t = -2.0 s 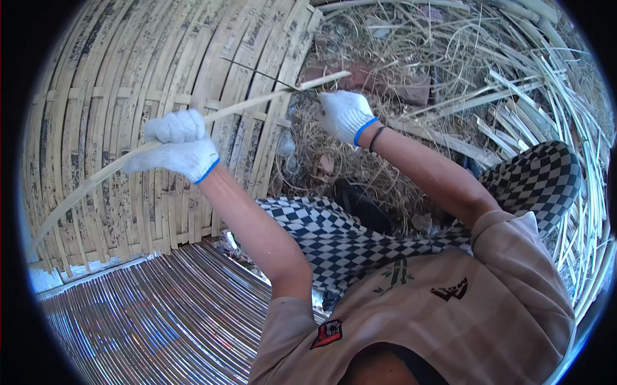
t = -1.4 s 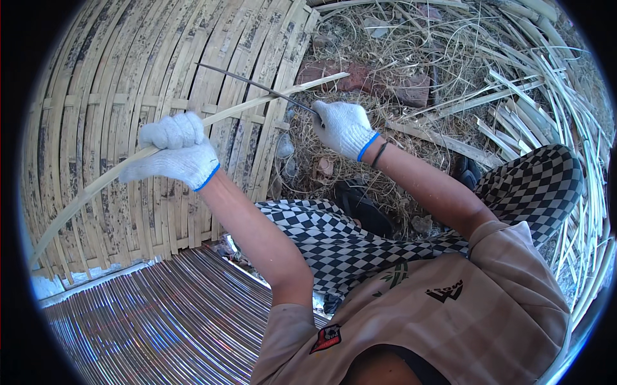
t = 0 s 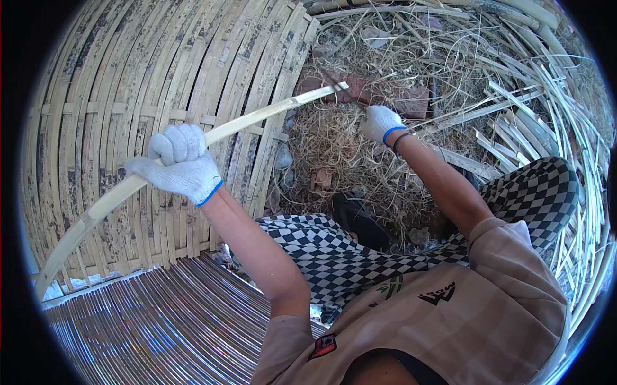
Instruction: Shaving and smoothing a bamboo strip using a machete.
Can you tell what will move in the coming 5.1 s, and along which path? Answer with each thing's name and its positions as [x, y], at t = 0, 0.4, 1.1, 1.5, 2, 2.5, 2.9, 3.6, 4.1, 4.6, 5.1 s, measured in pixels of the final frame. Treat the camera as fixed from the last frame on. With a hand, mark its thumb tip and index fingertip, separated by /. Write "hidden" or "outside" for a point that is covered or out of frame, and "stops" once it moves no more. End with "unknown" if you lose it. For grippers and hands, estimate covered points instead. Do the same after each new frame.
long pale bamboo strip: [193, 143] [192, 144] [189, 141] [194, 125] [193, 137] [198, 133] [190, 120] [179, 125] [188, 126] [192, 117] [147, 171]
machete: [351, 96] [296, 89] [354, 94] [317, 88] [267, 92] [351, 91] [364, 99] [288, 90] [318, 78] [338, 91] [360, 103]
left hand: [120, 180]/[169, 166] [123, 165]/[167, 166] [125, 164]/[171, 160] [128, 189]/[177, 140] [130, 197]/[176, 156] [129, 193]/[176, 152] [121, 183]/[174, 134] [142, 131]/[187, 131] [134, 148]/[180, 142] [132, 145]/[176, 138] [100, 191]/[132, 176]
right hand: [365, 121]/[368, 121] [318, 118]/[325, 116] [366, 117]/[370, 116] [339, 116]/[343, 115] [314, 110]/[320, 110] [356, 111]/[361, 113] [372, 119]/[377, 120] [311, 113]/[319, 110] [333, 106]/[338, 105] [353, 113]/[354, 112] [365, 123]/[372, 97]

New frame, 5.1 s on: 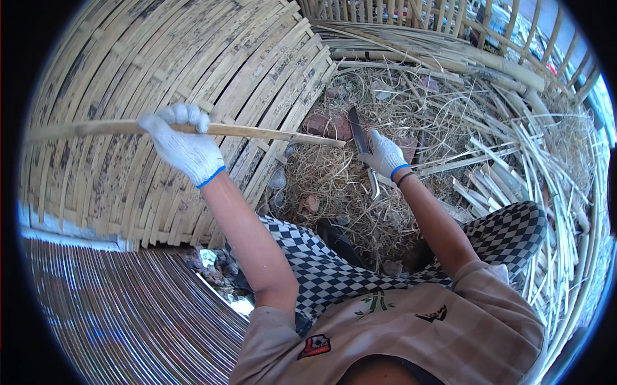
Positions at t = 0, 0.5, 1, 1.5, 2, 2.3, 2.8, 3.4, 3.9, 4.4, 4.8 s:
long pale bamboo strip: [188, 128] [199, 162] [190, 164] [196, 160] [199, 165] [201, 166] [201, 164] [220, 150] [240, 143] [236, 146] [219, 170]
machete: [361, 141] [355, 159] [352, 167] [351, 167] [350, 168] [349, 168] [350, 167] [350, 165] [350, 167] [355, 160] [360, 154]
left hand: [137, 122]/[171, 127] [107, 174]/[147, 171] [119, 156]/[132, 138] [128, 153]/[145, 145] [127, 155]/[136, 136] [129, 153]/[136, 135] [135, 147]/[141, 142] [152, 122]/[160, 120] [173, 107]/[181, 106] [173, 109]/[191, 121] [190, 146]/[210, 173]
right hand: [362, 158]/[371, 139] [368, 194]/[368, 173] [352, 217]/[353, 204] [352, 218]/[353, 207] [352, 218]/[349, 207] [351, 215]/[347, 204] [356, 204]/[356, 202] [360, 202]/[360, 200] [354, 205]/[353, 197] [367, 189]/[372, 180] [359, 188]/[371, 181]

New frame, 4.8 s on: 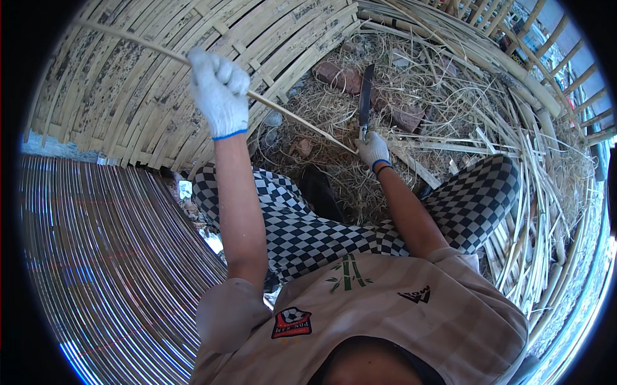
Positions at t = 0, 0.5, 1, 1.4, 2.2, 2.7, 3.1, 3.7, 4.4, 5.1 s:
long pale bamboo strip: [222, 79] [224, 77] [185, 161] [204, 179] [323, 124] [340, 145] [364, 138] [371, 127] [380, 127] [358, 155]
machete: [364, 109] [365, 107] [364, 105] [379, 105] [443, 86] [431, 72] [443, 81] [390, 64] [370, 89] [399, 71]
left hand: [198, 48]/[212, 81] [295, 93]/[303, 106] [235, 136]/[254, 135] [233, 138]/[258, 128] [285, 132]/[304, 126] [352, 197]/[362, 185] [367, 141]/[365, 153] [381, 121]/[389, 112] [399, 106]/[398, 120] [368, 140]/[368, 159]
right hand: [356, 142]/[369, 139] [356, 139]/[369, 134] [359, 129]/[369, 126] [371, 118]/[371, 120] [430, 85]/[427, 75] [419, 75]/[406, 76] [453, 77]/[426, 79] [412, 97]/[414, 101] [408, 119]/[410, 118] [416, 103]/[417, 107]

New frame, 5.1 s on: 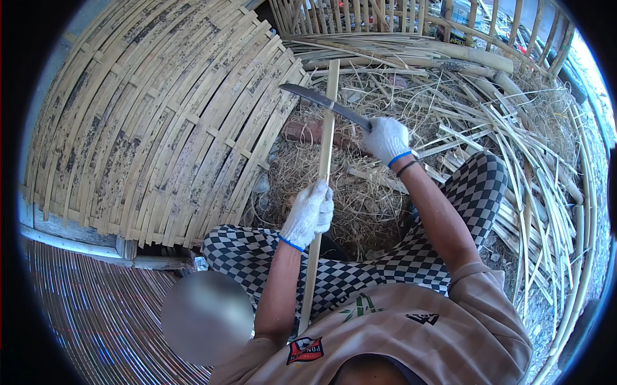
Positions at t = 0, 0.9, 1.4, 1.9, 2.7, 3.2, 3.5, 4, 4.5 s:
long pale bamboo strip: [321, 193] [321, 196] [312, 193] [284, 193] [271, 196] [277, 201] [279, 212] [275, 206] [273, 214]
machete: [339, 110] [372, 89] [312, 179] [291, 176] [282, 160] [283, 140] [282, 104] [275, 106] [340, 55]
left hand: [325, 178]/[331, 193] [329, 204]/[333, 217] [320, 190]/[324, 201] [300, 190]/[305, 198] [284, 182]/[290, 192] [297, 199]/[302, 210] [301, 216]/[307, 228] [298, 210]/[305, 222] [294, 217]/[299, 228]
right hand: [363, 131]/[367, 134] [374, 100]/[386, 110] [350, 181]/[352, 174] [326, 169]/[328, 160] [311, 159]/[310, 151] [316, 120]/[322, 114] [318, 92]/[328, 92] [315, 107]/[323, 102] [342, 72]/[357, 79]

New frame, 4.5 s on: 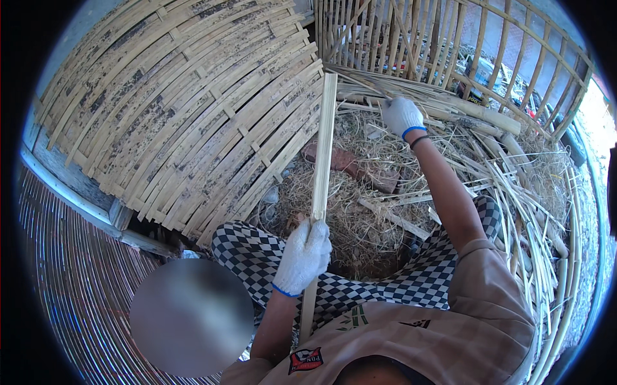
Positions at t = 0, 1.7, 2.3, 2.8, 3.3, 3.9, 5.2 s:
long pale bamboo strip: [319, 210] [395, 50] [407, 36] [388, 89] [388, 89] [388, 89] hidden
machete: [384, 93] [354, 218] stops
left hand: [323, 222]/[326, 233] [414, 74]/[413, 72] [419, 67]/[422, 62] [298, 149]/[295, 133] [286, 158]/[280, 147] [274, 159]/[266, 151] [281, 156]/[277, 148]
right hand: [380, 109]/[390, 117] [451, 171]/[452, 171] [490, 112]/[488, 112] [450, 95]/[452, 88] [455, 172]/[452, 178] [436, 160]/[437, 162] [448, 221]/[459, 217]

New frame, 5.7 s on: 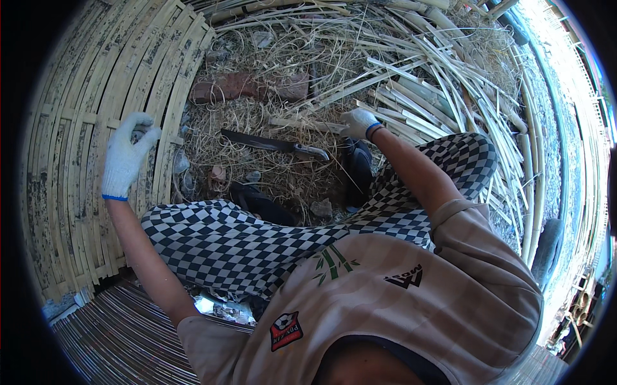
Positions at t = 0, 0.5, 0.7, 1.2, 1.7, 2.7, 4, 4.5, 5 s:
short flat bamboo slat: [333, 127] [328, 127] [329, 126] [329, 125] [327, 107] [330, 115] stops
long tapered bamboo strip: hidden hidden hidden hidden hidden [410, 78] outside outside hidden
left hand: [155, 129]/[147, 120] [153, 137]/[146, 132] [152, 137]/[146, 132] [153, 136]/[146, 130] [153, 130]/[146, 123] [150, 135]/[144, 130] [151, 134]/[144, 126] [150, 87]/[139, 65] unknown
right hand: [340, 134]/[344, 123] [343, 130]/[342, 126] [342, 133]/[342, 127] [341, 133]/[343, 127] [344, 116]/[345, 112] [389, 79]/[394, 77] outside unknown

